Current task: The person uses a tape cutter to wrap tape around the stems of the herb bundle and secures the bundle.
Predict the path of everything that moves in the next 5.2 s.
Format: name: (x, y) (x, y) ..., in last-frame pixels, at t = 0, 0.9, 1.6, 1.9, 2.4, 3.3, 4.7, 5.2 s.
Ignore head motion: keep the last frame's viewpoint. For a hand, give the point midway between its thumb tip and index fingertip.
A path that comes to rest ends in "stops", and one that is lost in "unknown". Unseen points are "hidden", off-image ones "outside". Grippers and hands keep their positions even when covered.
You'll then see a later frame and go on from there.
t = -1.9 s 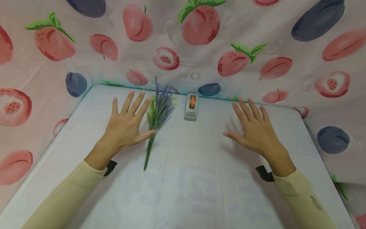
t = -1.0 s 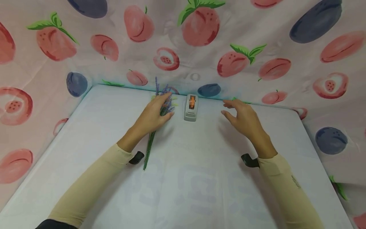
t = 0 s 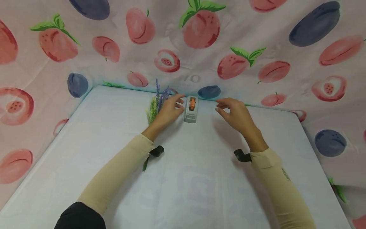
left hand: (186, 101) (190, 103) (190, 103) (190, 103) (190, 102) (189, 102) (194, 104) (193, 104)
right hand: (217, 106) (207, 105) (195, 104) (193, 103) (191, 102) (190, 103) (196, 106) (196, 106)

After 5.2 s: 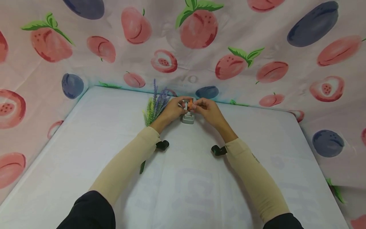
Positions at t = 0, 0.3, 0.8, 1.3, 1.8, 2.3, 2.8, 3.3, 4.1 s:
right hand: (194, 107) (195, 100) (193, 103) (192, 108) (193, 110) (192, 110) (193, 110) (193, 112) (193, 115)

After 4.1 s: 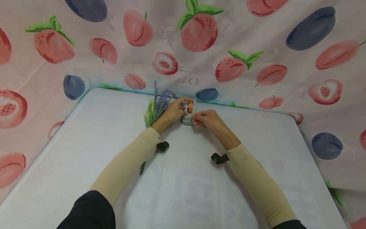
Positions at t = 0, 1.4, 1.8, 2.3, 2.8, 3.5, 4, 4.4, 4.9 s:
strip of clear tape: (190, 113) (190, 117) (190, 118) (189, 119) (190, 119) (189, 121) (189, 123) (188, 124) (188, 126)
right hand: (193, 117) (191, 125) (190, 127) (190, 128) (190, 130) (189, 134) (189, 137) (188, 139) (188, 142)

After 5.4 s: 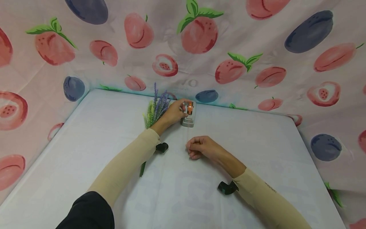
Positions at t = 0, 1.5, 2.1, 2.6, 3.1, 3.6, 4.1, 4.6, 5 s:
artificial lavender and herb bundle: (152, 120) (152, 120) (152, 120) (152, 120) (152, 120) (152, 120) (152, 120) (155, 128) (155, 128)
left hand: (191, 108) (191, 108) (190, 106) (186, 106) (172, 113) (156, 125) (151, 142) (154, 150) (153, 148)
right hand: (188, 147) (187, 156) stops

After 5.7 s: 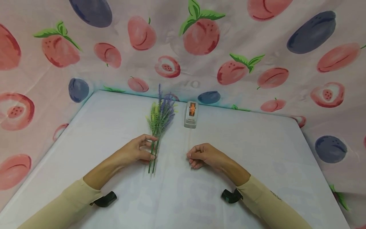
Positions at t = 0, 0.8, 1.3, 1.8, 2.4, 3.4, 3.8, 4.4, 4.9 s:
artificial lavender and herb bundle: (159, 127) (161, 129) (163, 130) (173, 122) (185, 118) (207, 126) (211, 136) stops
left hand: (157, 148) (155, 148) (159, 154) (163, 151) (174, 146) (185, 144) (186, 148) stops
right hand: (189, 157) (188, 157) (189, 157) (188, 157) (188, 156) (189, 156) (190, 157) (189, 154) (191, 148)

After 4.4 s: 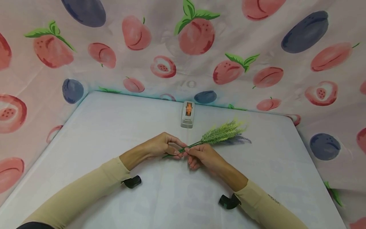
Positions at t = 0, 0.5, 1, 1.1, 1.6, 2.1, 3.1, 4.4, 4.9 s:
artificial lavender and herb bundle: (208, 139) (209, 138) (213, 137) (215, 136) (224, 144) (227, 148) (226, 145) (227, 143) (229, 143)
left hand: (183, 150) (184, 149) (182, 146) (182, 145) (182, 144) (181, 144) (180, 146) (180, 143) (180, 141)
right hand: (186, 154) (188, 148) (189, 145) (190, 145) (194, 149) (193, 149) (193, 147) (193, 143) (194, 143)

